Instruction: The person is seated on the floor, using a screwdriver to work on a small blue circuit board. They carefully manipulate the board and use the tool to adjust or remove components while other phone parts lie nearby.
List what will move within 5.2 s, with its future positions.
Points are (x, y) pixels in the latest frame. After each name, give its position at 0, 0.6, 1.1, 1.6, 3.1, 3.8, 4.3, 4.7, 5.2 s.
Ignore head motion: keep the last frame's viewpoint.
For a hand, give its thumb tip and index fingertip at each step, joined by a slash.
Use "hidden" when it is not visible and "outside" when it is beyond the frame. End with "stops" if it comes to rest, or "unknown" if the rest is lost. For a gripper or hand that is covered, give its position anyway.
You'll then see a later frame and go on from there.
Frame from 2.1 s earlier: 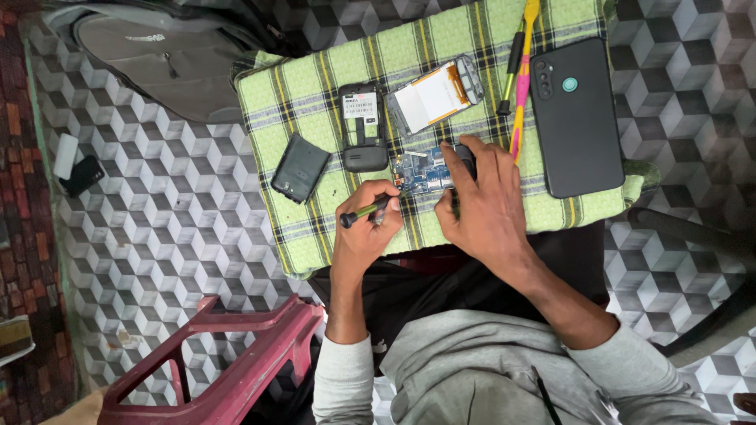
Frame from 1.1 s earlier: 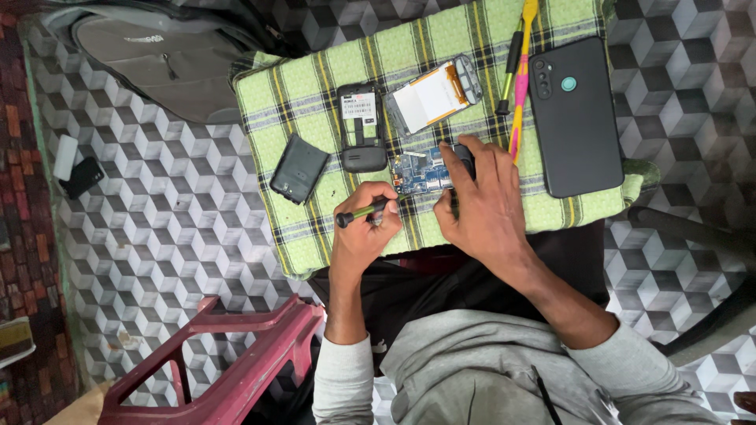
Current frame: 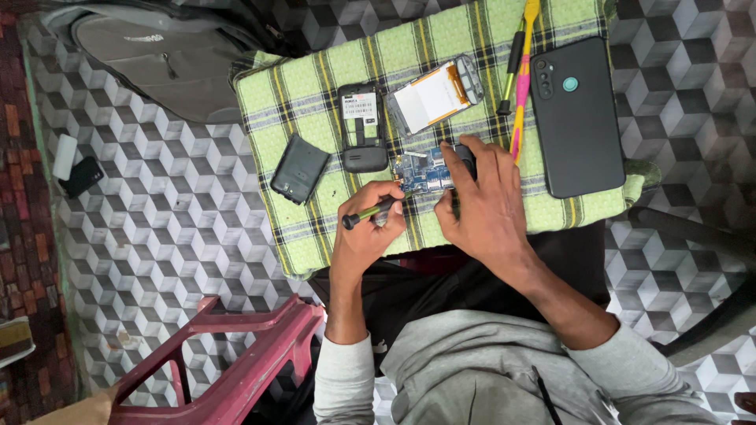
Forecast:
green and black screwdriver: (378, 208) (381, 207) (383, 205) (383, 208) (355, 203) (356, 199) stops
left hand: (401, 203)/(397, 191) (403, 203)/(399, 190) (404, 202)/(399, 189) (406, 203)/(401, 190) (372, 194)/(373, 177) stops

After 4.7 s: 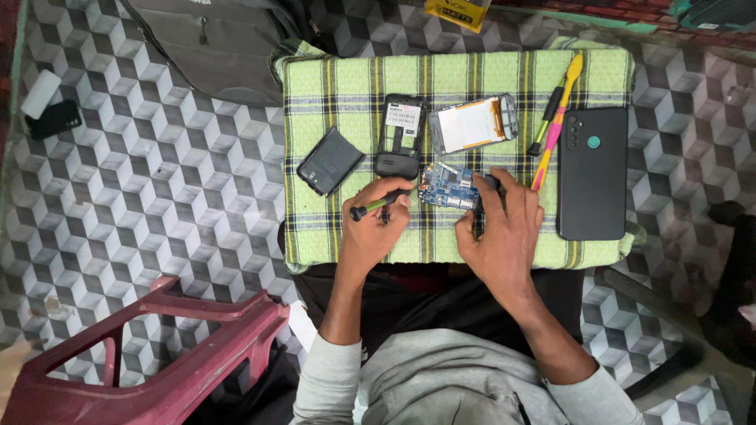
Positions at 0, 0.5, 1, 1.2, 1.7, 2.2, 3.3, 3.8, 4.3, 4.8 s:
green and black screwdriver: (384, 202) (386, 200) (364, 192) (366, 191) (387, 208) (398, 215) stops
small blue circuit board: (452, 188) (452, 187) (455, 190) (454, 192) (455, 194) (457, 196) (463, 212) stops
left hand: (403, 199)/(409, 183) (403, 199)/(407, 184) (377, 187)/(382, 176) (379, 188)/(384, 175) (403, 201)/(409, 185) (414, 211)/(412, 190) (423, 221)/(426, 205) (424, 225)/(428, 211) (427, 222)/(427, 207) (428, 220)/(426, 204)
right hand: (470, 215)/(478, 178) (471, 215)/(479, 178) (468, 217)/(480, 171) (464, 218)/(476, 175) (458, 212)/(476, 178) (458, 212)/(475, 180) (476, 220)/(483, 224) (469, 223)/(481, 222) (470, 223)/(471, 217) (468, 227)/(441, 209)

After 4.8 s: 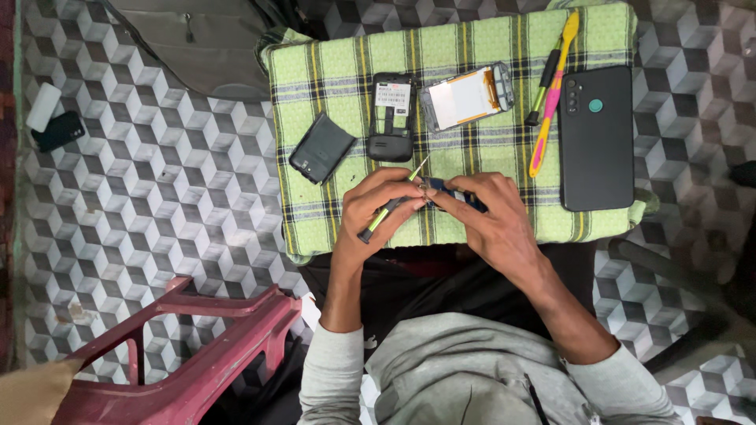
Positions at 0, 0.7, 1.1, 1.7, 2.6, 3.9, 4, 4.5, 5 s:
green and black screwdriver: (391, 205) (400, 209) (402, 206) (369, 210) (376, 214) (362, 211) (361, 211) (367, 203) (396, 215)
left hand: (421, 204)/(418, 188) (431, 213)/(428, 190) (431, 211)/(428, 191) (386, 196)/(393, 187) (394, 203)/(402, 195) (380, 198)/(388, 196) (377, 197)/(385, 194) (385, 192)/(391, 179) (419, 199)/(417, 183)
right hand: (463, 208)/(432, 191) (461, 205)/(454, 193) (464, 206)/(454, 191) (462, 204)/(452, 185) (465, 202)/(453, 185) (463, 205)/(455, 186) (466, 203)/(462, 182) (453, 202)/(449, 174) (447, 203)/(444, 176)

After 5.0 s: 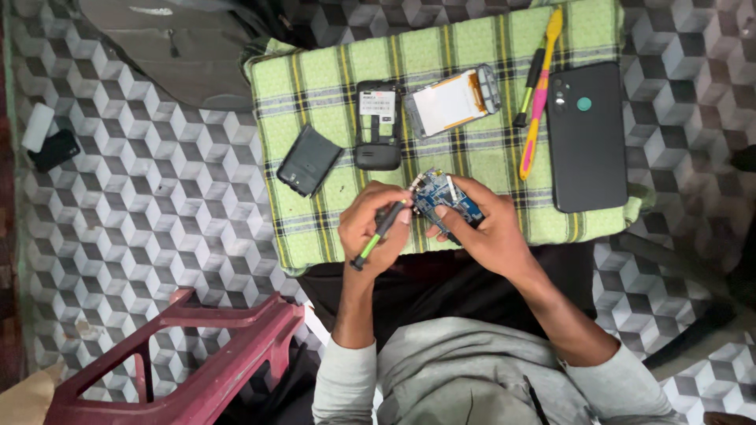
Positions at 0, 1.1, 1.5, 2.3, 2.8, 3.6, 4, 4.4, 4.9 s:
left hand: (408, 208)/(405, 192) (415, 211)/(412, 197) (415, 212)/(413, 198) (417, 212)/(415, 197) (408, 209)/(406, 196) (407, 210)/(405, 198) (403, 213)/(401, 205) stops

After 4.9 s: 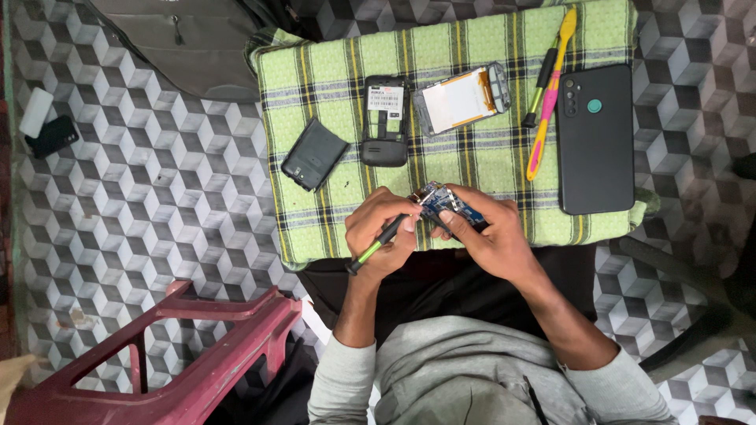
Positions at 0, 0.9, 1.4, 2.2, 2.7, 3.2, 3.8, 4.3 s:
green and black screwdriver: (387, 233) (392, 220) (395, 218) (392, 221) (394, 219) (398, 218) (398, 218) (391, 217)
small blue circuit board: (450, 208) (444, 198) (438, 190) stops
left hand: (414, 212)/(413, 206) (417, 204)/(409, 190) (419, 202)/(410, 193) (413, 201)/(407, 196) (415, 202)/(410, 195) (419, 201)/(414, 194) (419, 201)/(414, 194) (415, 198)/(407, 193)
right hand: (443, 214)/(435, 189) (458, 203)/(449, 174) (446, 198)/(441, 167) (447, 199)/(443, 175) (445, 197)/(440, 181) (446, 196)/(443, 182) (450, 197)/(466, 188) (449, 199)/(464, 187)

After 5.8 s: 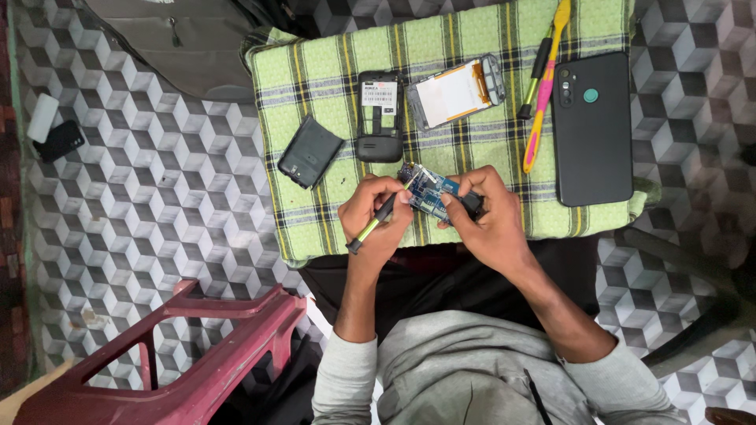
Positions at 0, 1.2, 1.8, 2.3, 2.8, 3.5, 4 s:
green and black screwdriver: (383, 214) (385, 204) (383, 204) (383, 220) (381, 212) (379, 198) (377, 192)
small blue circuit board: (433, 191) (435, 207) (434, 207) (435, 194) (436, 185) (434, 173) (438, 175)
left hand: (407, 190)/(397, 186) (413, 189)/(411, 177) (409, 185)/(408, 175) (404, 202)/(403, 192) (401, 192)/(399, 181) (404, 184)/(401, 165) (399, 183)/(392, 168)
right hand: (445, 197)/(463, 190) (443, 207)/(445, 180) (441, 208)/(428, 174) (445, 199)/(441, 159) (447, 188)/(450, 144) (444, 202)/(453, 168) (445, 200)/(454, 171)

